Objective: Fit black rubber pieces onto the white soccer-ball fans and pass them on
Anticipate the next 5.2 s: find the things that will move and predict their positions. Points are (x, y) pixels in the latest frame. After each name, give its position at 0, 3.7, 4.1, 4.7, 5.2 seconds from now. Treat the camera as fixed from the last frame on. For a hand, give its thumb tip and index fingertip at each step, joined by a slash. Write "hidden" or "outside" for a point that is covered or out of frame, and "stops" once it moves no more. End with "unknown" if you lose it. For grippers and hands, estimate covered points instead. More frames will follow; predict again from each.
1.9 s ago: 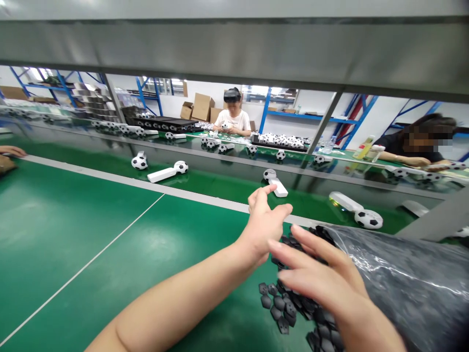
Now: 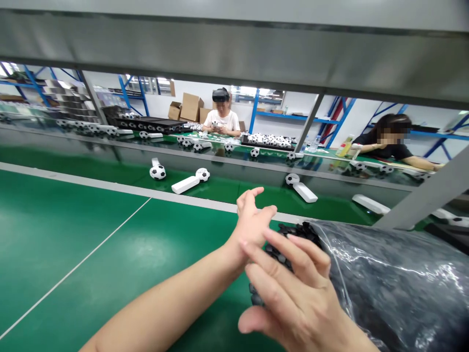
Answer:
left hand: (276, 207)/(266, 191) (287, 213)/(282, 196) (288, 215)/(281, 198) (288, 222)/(282, 203) (287, 217)/(280, 200)

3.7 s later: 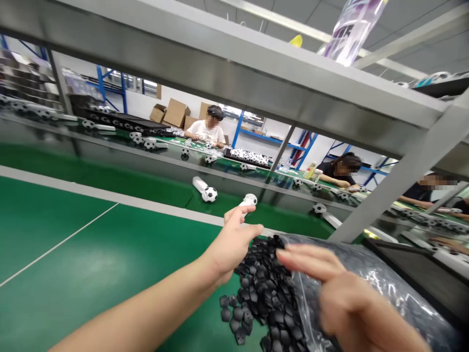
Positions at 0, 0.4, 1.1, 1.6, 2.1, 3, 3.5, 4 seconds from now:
right hand: outside/(314, 344) (214, 342)/(234, 315) (212, 331)/(230, 307) (213, 331)/(228, 306) (216, 325)/(232, 303) unknown

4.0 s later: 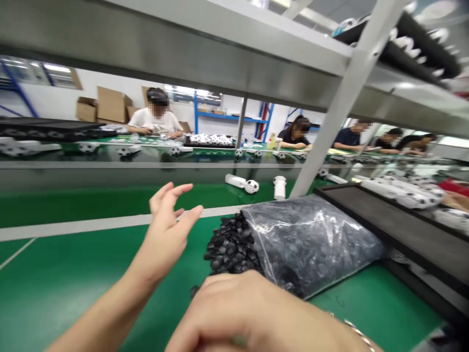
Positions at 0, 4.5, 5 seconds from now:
left hand: (199, 206)/(193, 189) (237, 278)/(253, 285) (235, 270)/(253, 266)
right hand: outside (204, 294)/(176, 240) (205, 294)/(199, 214)

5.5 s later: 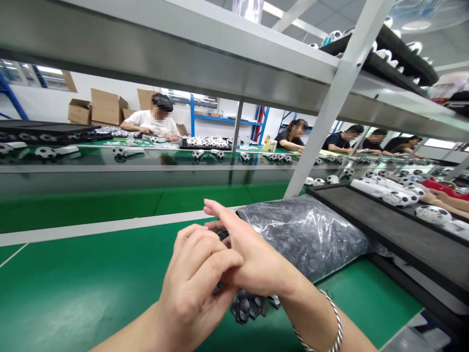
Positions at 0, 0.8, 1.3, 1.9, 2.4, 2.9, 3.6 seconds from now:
right hand: (206, 274)/(206, 202) (208, 255)/(230, 179) (208, 255)/(230, 179) (207, 264)/(225, 184) (206, 274)/(221, 189) (206, 269)/(220, 189) (206, 274)/(216, 193)

